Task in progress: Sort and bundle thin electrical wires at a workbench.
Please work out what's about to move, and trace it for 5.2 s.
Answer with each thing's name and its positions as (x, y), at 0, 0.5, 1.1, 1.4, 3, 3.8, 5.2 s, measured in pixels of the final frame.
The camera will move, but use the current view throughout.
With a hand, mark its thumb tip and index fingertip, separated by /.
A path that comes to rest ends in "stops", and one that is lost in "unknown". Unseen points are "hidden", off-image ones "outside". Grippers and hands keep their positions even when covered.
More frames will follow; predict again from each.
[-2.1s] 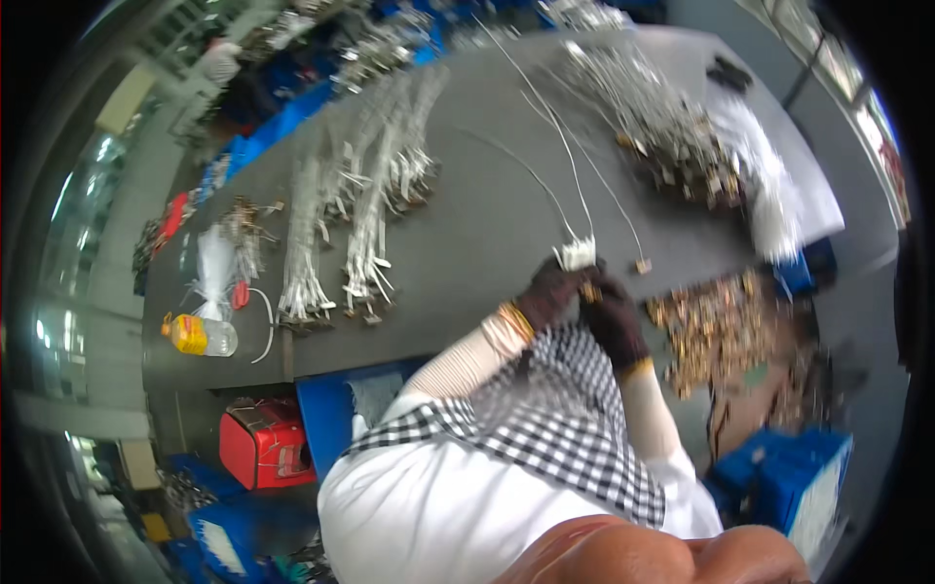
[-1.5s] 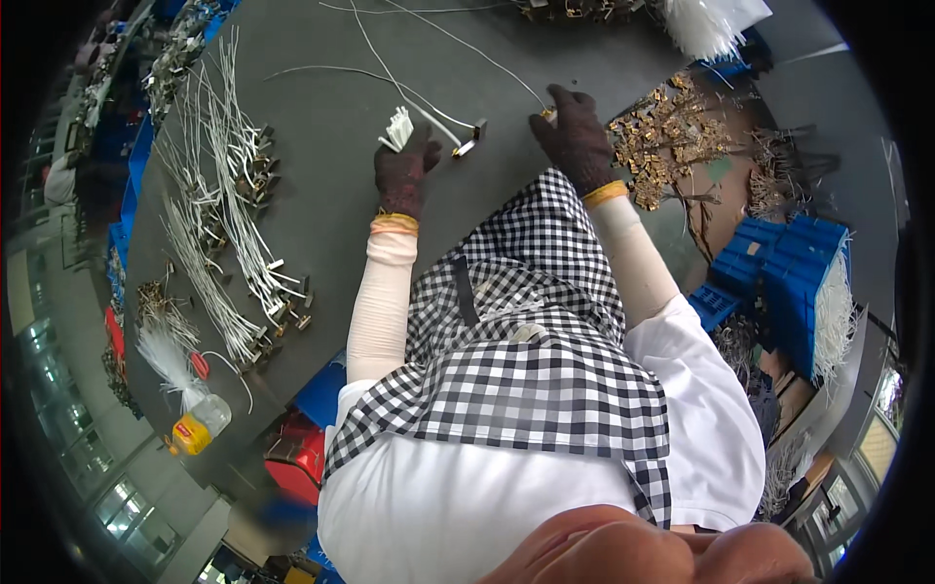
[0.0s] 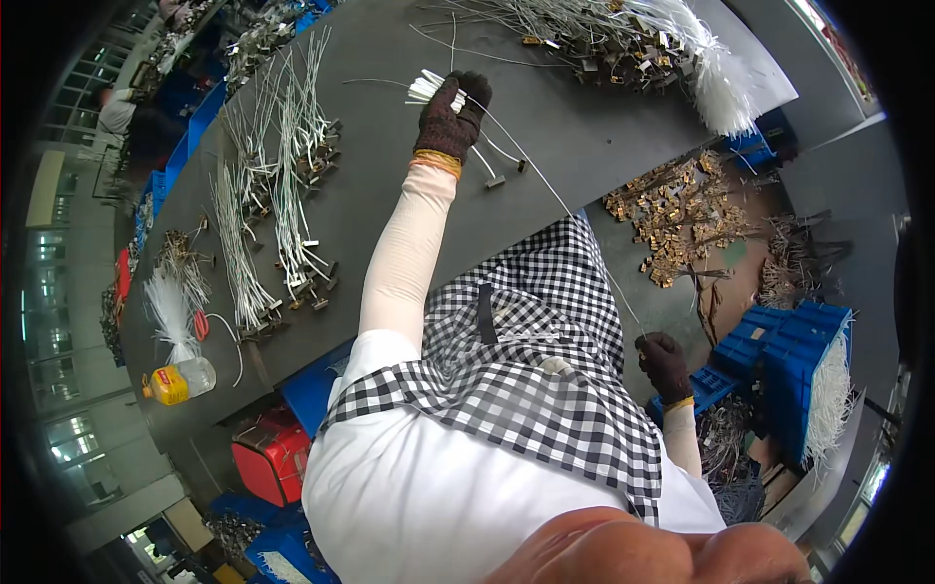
bunch of short white sleeves: (434, 91) (500, 145) (474, 152) (421, 159) (533, 105) (504, 116) (455, 134)
thin white wire with metal terminal: (555, 196) (515, 134) (464, 118) (433, 94) stops
thin white wire with metal terminal: hidden hidden hidden hidden (611, 244) (567, 195) (464, 94)
left hand: (448, 82)/(455, 76) (522, 153)/(537, 150) (506, 167)/(516, 156) (447, 154)/(453, 157) (563, 117)/(568, 112) (518, 121)/(528, 117) (481, 137)/(485, 139)
right hand: (646, 344)/(641, 345) (579, 256)/(572, 250) (527, 191)/(521, 165) (579, 130)/(590, 113) (640, 377)/(635, 375) (623, 328)/(619, 325) (631, 79)/(652, 64)

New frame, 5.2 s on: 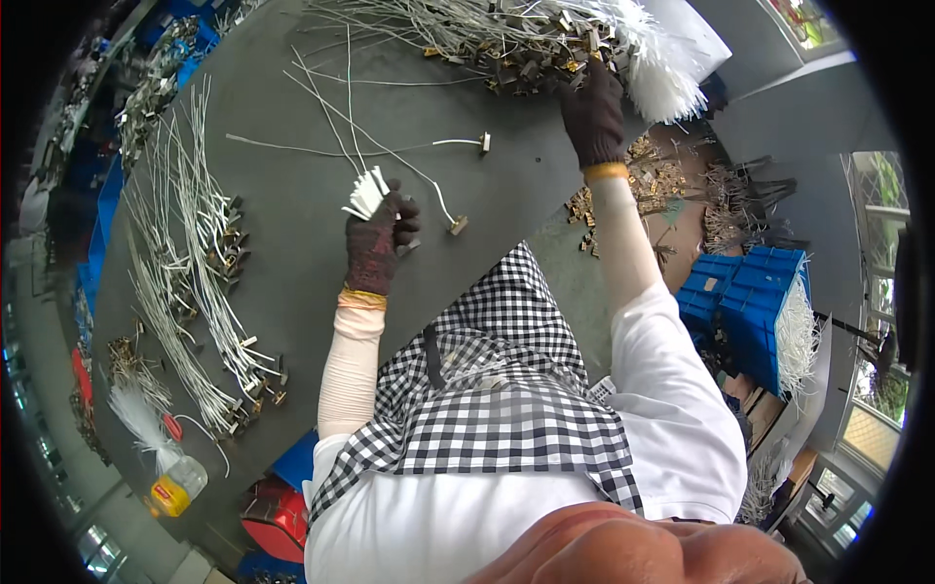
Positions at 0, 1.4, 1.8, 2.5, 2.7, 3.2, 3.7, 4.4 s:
bunch of short white sleeves: (368, 194) (437, 108) (469, 165) (413, 195) (422, 202) (383, 195) (449, 157) (344, 134)
thin white wire with metal terminal: hidden (562, 242) (530, 216) (396, 167) (415, 159) (374, 142) hidden hidden
thin white wire with metal terminal: hidden hidden hidden hidden hidden hidden (466, 159) (511, 241)
left hand: (397, 194)/(403, 190) (458, 104)/(468, 100) (496, 173)/(509, 168) (445, 199)/(446, 199) (453, 209)/(464, 203) (411, 195)/(416, 194) (482, 155)/(492, 146) (364, 118)/(371, 113)
right hand: (561, 84)/(585, 63) (609, 385)/(605, 390) (594, 339)/(588, 345) (490, 269)/(472, 253) (492, 253)/(480, 226) (543, 110)/(549, 101) (562, 238)/(551, 230) (605, 353)/(600, 352)

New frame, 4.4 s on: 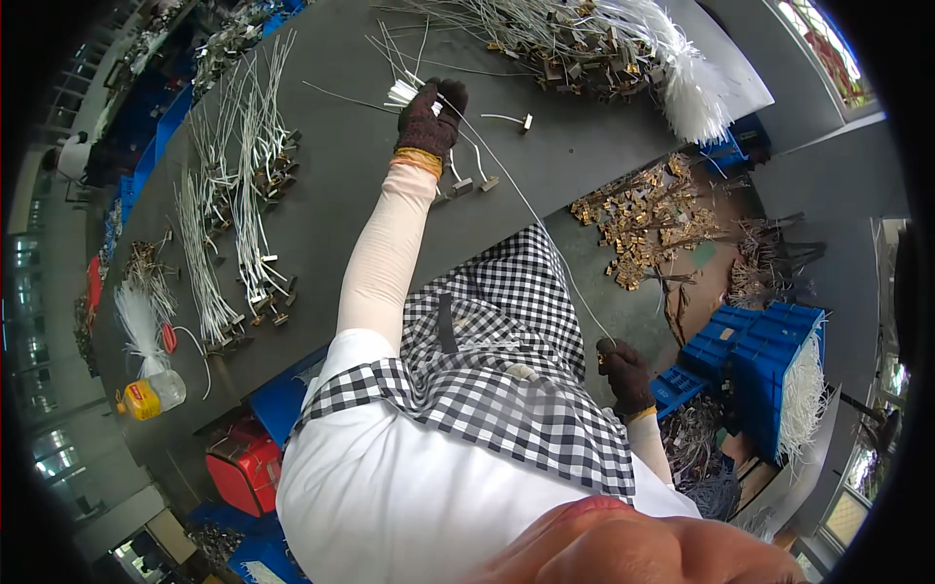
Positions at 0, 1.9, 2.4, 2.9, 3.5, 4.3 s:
bunch of short white sleeves: (406, 95) (422, 141) (528, 121) (454, 84) (494, 158) (442, 156)
thin white wire with metal terminal: (532, 210) (441, 97) hidden hidden hidden hidden
thin white wire with metal terminal: hidden hidden (591, 179) (551, 220) (486, 121) (439, 107)
left hand: (426, 86)/(433, 83) (446, 153)/(450, 154) (549, 130)/(554, 126) (472, 82)/(482, 78) (516, 178)/(529, 172) (458, 159)/(459, 169)
right hand: (606, 351)/(601, 350) (563, 93)/(564, 89) (606, 312)/(599, 316) (594, 371)/(586, 374) (540, 266)/(538, 251) (509, 178)/(514, 164)

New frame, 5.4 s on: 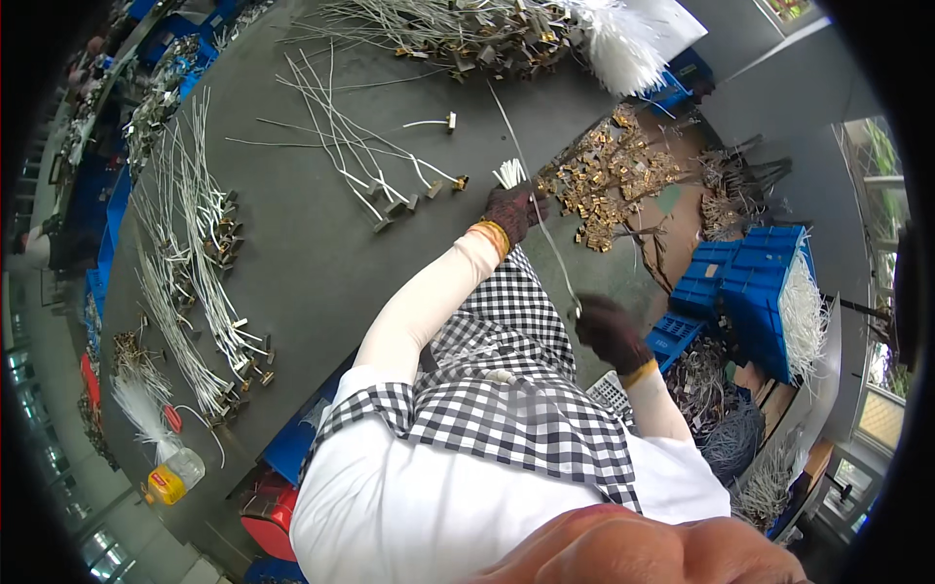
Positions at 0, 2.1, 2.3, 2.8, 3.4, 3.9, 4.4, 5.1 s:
bunch of short white sleeves: (510, 175) (394, 181) (391, 188) (341, 187) (425, 161) (433, 149) (482, 128) (369, 104)
thin white wire with metal terminal: (533, 197) (369, 148) (378, 147) hidden hidden hidden hidden hidden
thin white wire with metal terminal: hidden hidden hidden hidden hidden (503, 62) (544, 118) (488, 210)
left hand: (530, 180)/(535, 184) (423, 180)/(430, 182) (421, 194)/(438, 193) (365, 182)/(373, 184) (453, 164)/(466, 164) (462, 152)/(468, 149) (507, 131)/(513, 130) (387, 94)/(396, 88)
right hand: (584, 310)/(577, 296) (452, 258)/(446, 240) (461, 256)/(454, 228) (519, 60)/(526, 33) (533, 42)/(529, 20) (543, 105)/(539, 88) (652, 184)/(651, 169) (600, 341)/(597, 339)

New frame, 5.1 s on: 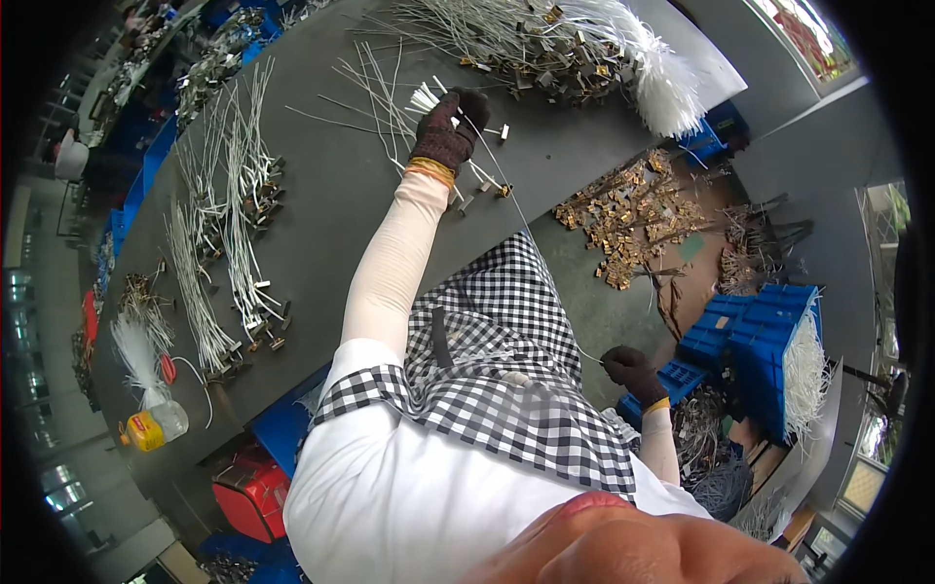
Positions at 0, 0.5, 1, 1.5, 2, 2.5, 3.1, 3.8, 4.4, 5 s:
bunch of short white sleeves: (430, 101) (449, 134) (443, 226) (398, 167) (419, 158) (477, 135) (434, 100) (423, 108) (381, 173) (421, 200)
thin white wire with metal terminal: (523, 219) (511, 196) (415, 147) (395, 122) hidden hidden hidden hidden hidden hidden
thin white wire with metal terminal: hidden hidden hidden hidden hidden (485, 103) (526, 202) (519, 211) (409, 135) (406, 125)
left hand: (447, 95)/(456, 91) (474, 134)/(488, 131) (477, 235)/(483, 215) (415, 168)/(421, 169) (449, 170)/(457, 173) (497, 134)/(503, 136) (451, 97)/(462, 92) (442, 104)/(449, 100) (403, 158)/(418, 148) (451, 198)/(467, 199)
right hand: (608, 364)/(604, 362) (594, 329)/(590, 329) (483, 230)/(474, 219) (474, 190)/(474, 184) (583, 62)/(574, 49) (545, 185)/(546, 186) (605, 338)/(603, 334) (593, 343)/(591, 337) (494, 246)/(490, 245) (480, 244)/(479, 248)

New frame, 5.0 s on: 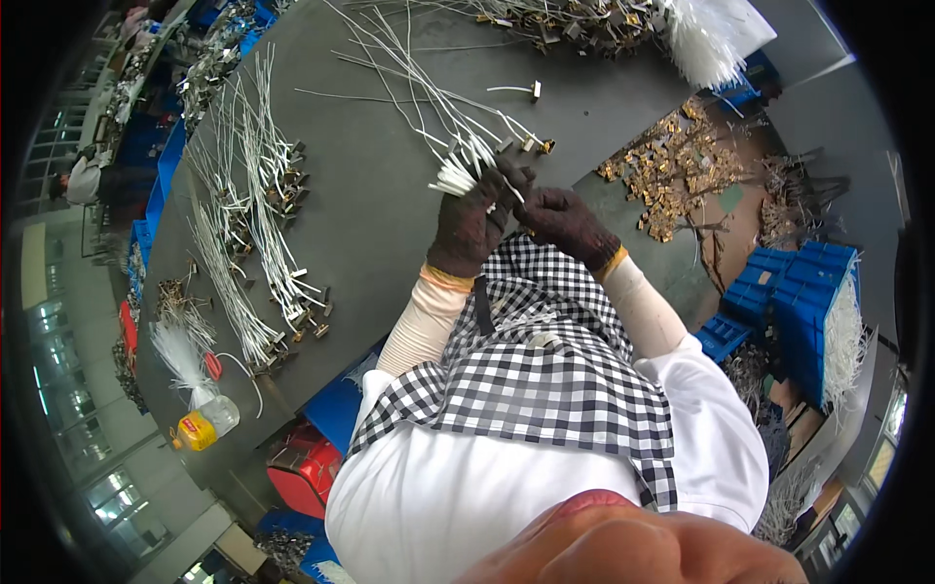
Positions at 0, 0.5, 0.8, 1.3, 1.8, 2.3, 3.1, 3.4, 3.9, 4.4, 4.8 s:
bunch of short white sleeves: (459, 175) (434, 157) (438, 131) (436, 133) (492, 119) (497, 126) (514, 69) (487, 72) (463, 69) (456, 70) (463, 78)
thin white wire with metal terminal: hidden hidden hidden hidden hidden (618, 44) (605, 204) (596, 200) (586, 195) (580, 194) (576, 191)
left hand: (491, 170)/(507, 169) (463, 154)/(481, 143) (473, 128)/(475, 121) (467, 132)/(474, 131) (517, 128)/(531, 127) (539, 158)/(535, 134) (536, 64)/(545, 59) (509, 67)/(517, 60) (486, 61)/(493, 53) (476, 63)/(486, 54) (481, 74)/(492, 66)
right hand: (525, 215)/(524, 219) (523, 214)/(512, 202) (511, 182)/(506, 177) (604, 23)/(606, 11) (603, 34)/(607, 18) (625, 81)/(632, 79) (642, 357)/(638, 358) (649, 351)/(644, 353) (652, 347)/(647, 349) (653, 344)/(648, 347) (642, 335)/(639, 338)

